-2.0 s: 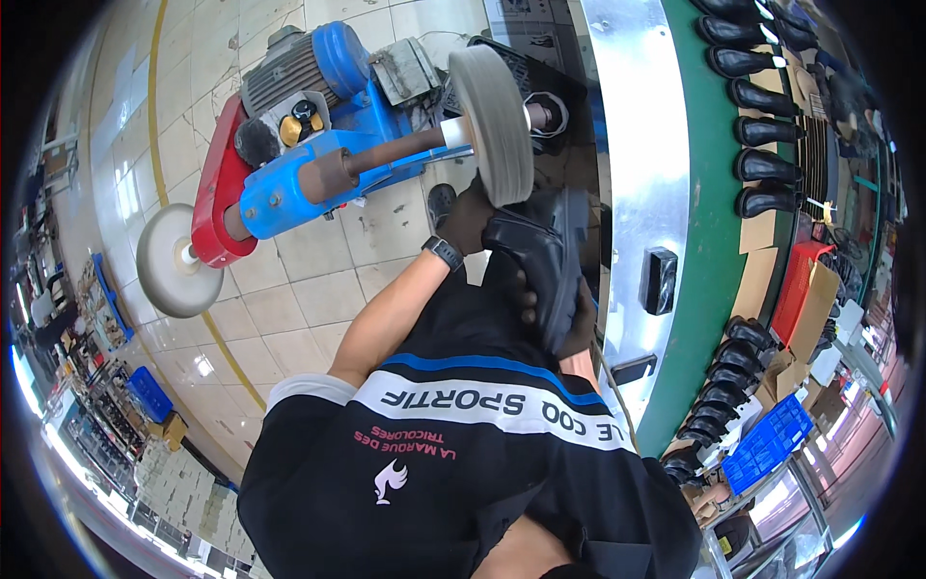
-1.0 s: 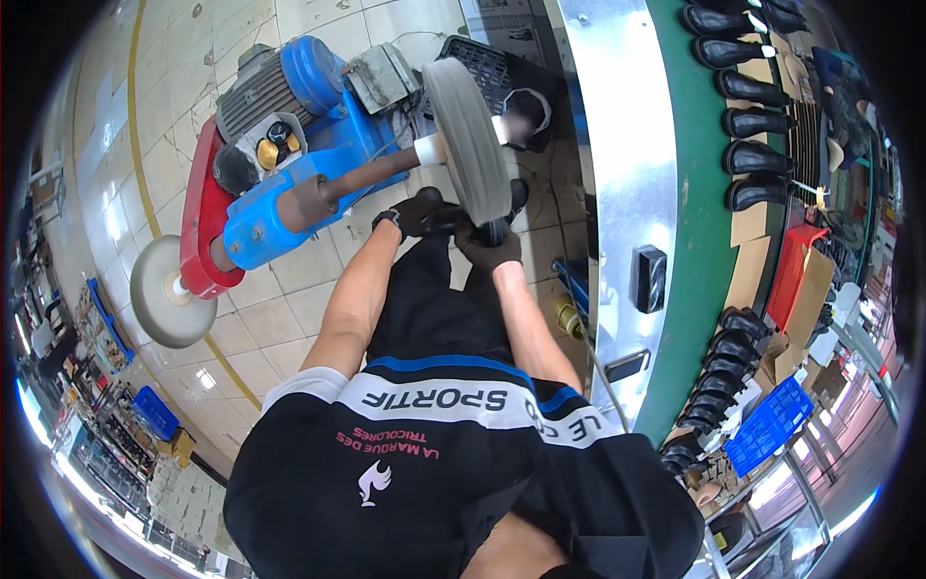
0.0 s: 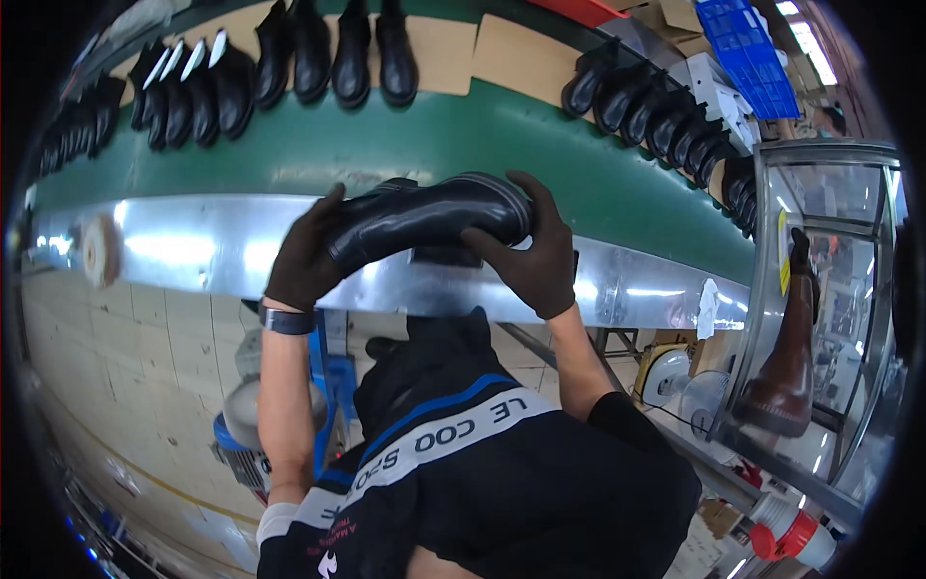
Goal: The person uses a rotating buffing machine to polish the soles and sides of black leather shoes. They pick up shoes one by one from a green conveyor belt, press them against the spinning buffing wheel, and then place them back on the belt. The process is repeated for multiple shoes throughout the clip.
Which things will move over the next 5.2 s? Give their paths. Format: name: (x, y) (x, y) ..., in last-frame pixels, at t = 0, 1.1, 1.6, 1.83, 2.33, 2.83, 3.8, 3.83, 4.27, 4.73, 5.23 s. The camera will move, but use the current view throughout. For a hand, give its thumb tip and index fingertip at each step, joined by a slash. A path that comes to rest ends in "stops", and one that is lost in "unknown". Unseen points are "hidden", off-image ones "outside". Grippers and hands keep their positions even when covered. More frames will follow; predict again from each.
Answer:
black leather ankle boot: (395, 58) (395, 58) (395, 58) (395, 58) (395, 58) (395, 58) (401, 63) (390, 64) (248, 397) (383, 406) (367, 384)
black polishing wax block: (446, 256) (431, 247) (369, 334) (340, 387) (343, 415) (337, 399) (433, 266) stops
left hand: (332, 205)/(362, 193) (376, 318)/(383, 299) (400, 352)/(394, 337) (381, 382)/(367, 374) (380, 410)/(364, 407) (377, 409)/(359, 394) (360, 312)/(347, 295) (360, 299)/(340, 279) (240, 410)/(163, 416) (307, 404)/(321, 382) (311, 395)/(318, 368)
right hand: (473, 232)/(507, 178) (439, 266)/(442, 228) (393, 342)/(378, 303) (360, 398)/(347, 358) (358, 421)/(351, 382) (353, 402)/(347, 361) (400, 43)/(411, 34) (392, 45)/(405, 36) (310, 267)/(318, 225) (439, 413)/(409, 378) (382, 400)/(380, 399)

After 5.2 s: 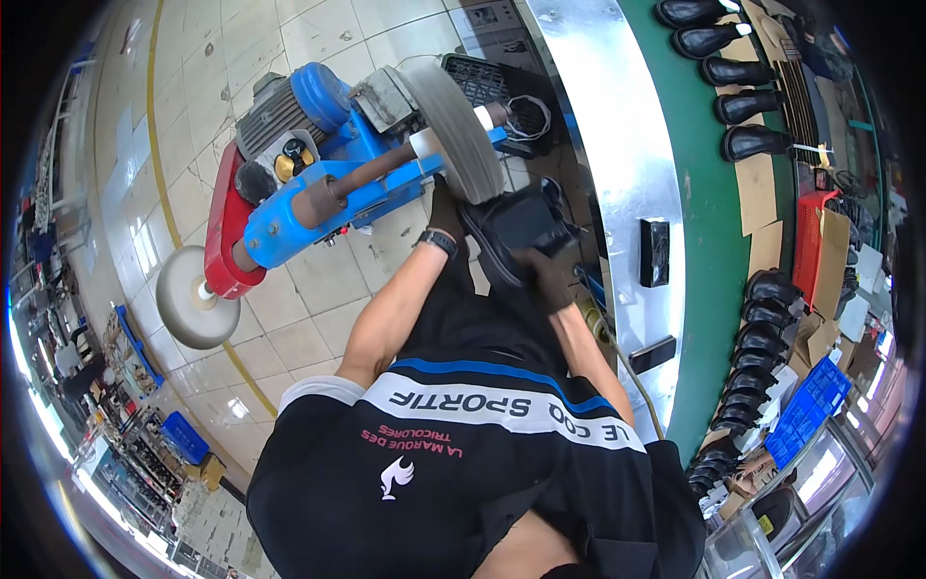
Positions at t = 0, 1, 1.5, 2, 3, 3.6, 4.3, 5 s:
black leather ankle boot: (517, 232) (467, 234) (517, 234) (494, 204) (545, 247) (506, 244) (478, 239) (477, 251)
left hand: (440, 169)/(476, 167) (465, 186)/(483, 186) (493, 206)/(483, 182) (430, 209)/(432, 202) (607, 210)/(602, 203) (460, 206)/(461, 202) (448, 210)/(471, 208) (441, 193)/(463, 194)
right hand: (517, 257)/(509, 253) (506, 252)/(477, 212) (535, 299)/(546, 250) (529, 204)/(517, 212) (524, 216)/(497, 208) (513, 227)/(496, 230) (477, 225)/(466, 234) (472, 259)/(470, 250)

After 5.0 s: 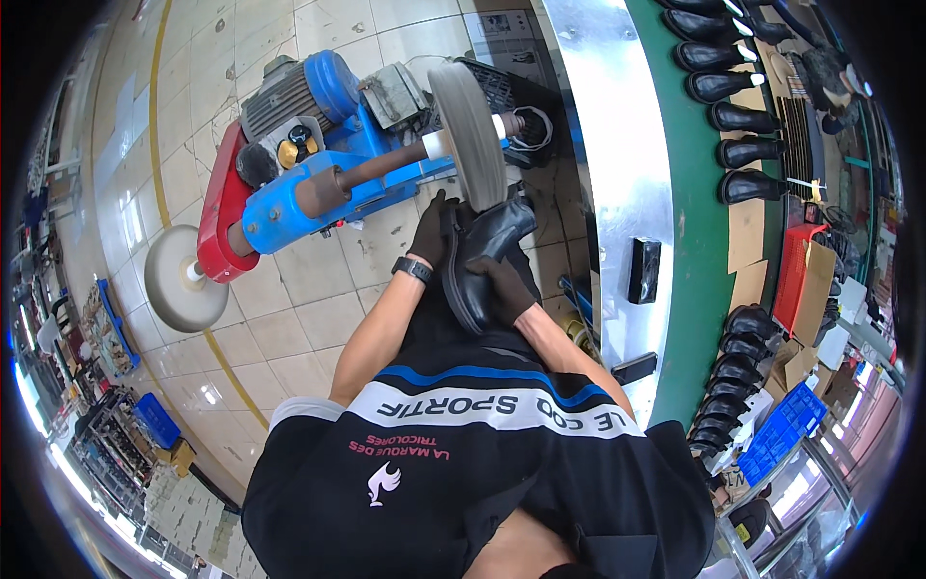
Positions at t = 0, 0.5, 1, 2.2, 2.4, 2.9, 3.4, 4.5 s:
black leather ankle boot: (482, 258) (507, 259) (490, 256) (499, 261) (491, 250) (472, 224) (448, 222) (753, 238)
left hand: (442, 197)/(464, 200) (457, 222)/(456, 221) (467, 242)/(482, 236) (459, 260)/(469, 230) (451, 242)/(455, 215) (439, 217)/(455, 201) (421, 237)/(425, 228) (762, 145)/(752, 143)
right hand: (471, 265)/(469, 256) (499, 285)/(525, 240) (523, 308)/(527, 246) (547, 271)/(504, 278) (534, 252)/(497, 254) (498, 214)/(477, 210) (479, 212)/(465, 206) (730, 341)/(722, 288)

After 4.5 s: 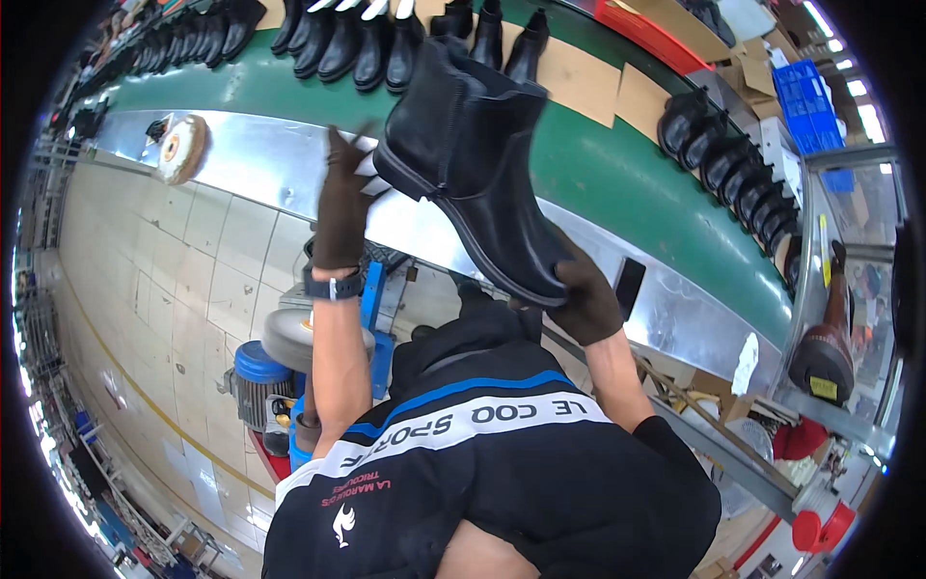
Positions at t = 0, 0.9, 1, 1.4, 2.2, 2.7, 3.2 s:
black leather ankle boot: (475, 162) (451, 253) (471, 281) (449, 351) (423, 358) (407, 371) (446, 312)
left hand: (343, 145)/(366, 128) (431, 209)/(425, 189) (430, 237)/(429, 220) (410, 380)/(395, 368) (382, 345)/(386, 329) (403, 338)/(404, 324) (366, 317)/(362, 288)
right hand: (565, 265)/(524, 221) (454, 217)/(438, 152) (450, 198)/(433, 180) (483, 330)/(445, 306) (429, 389)/(400, 349) (417, 386)/(389, 353) (509, 295)/(476, 275)

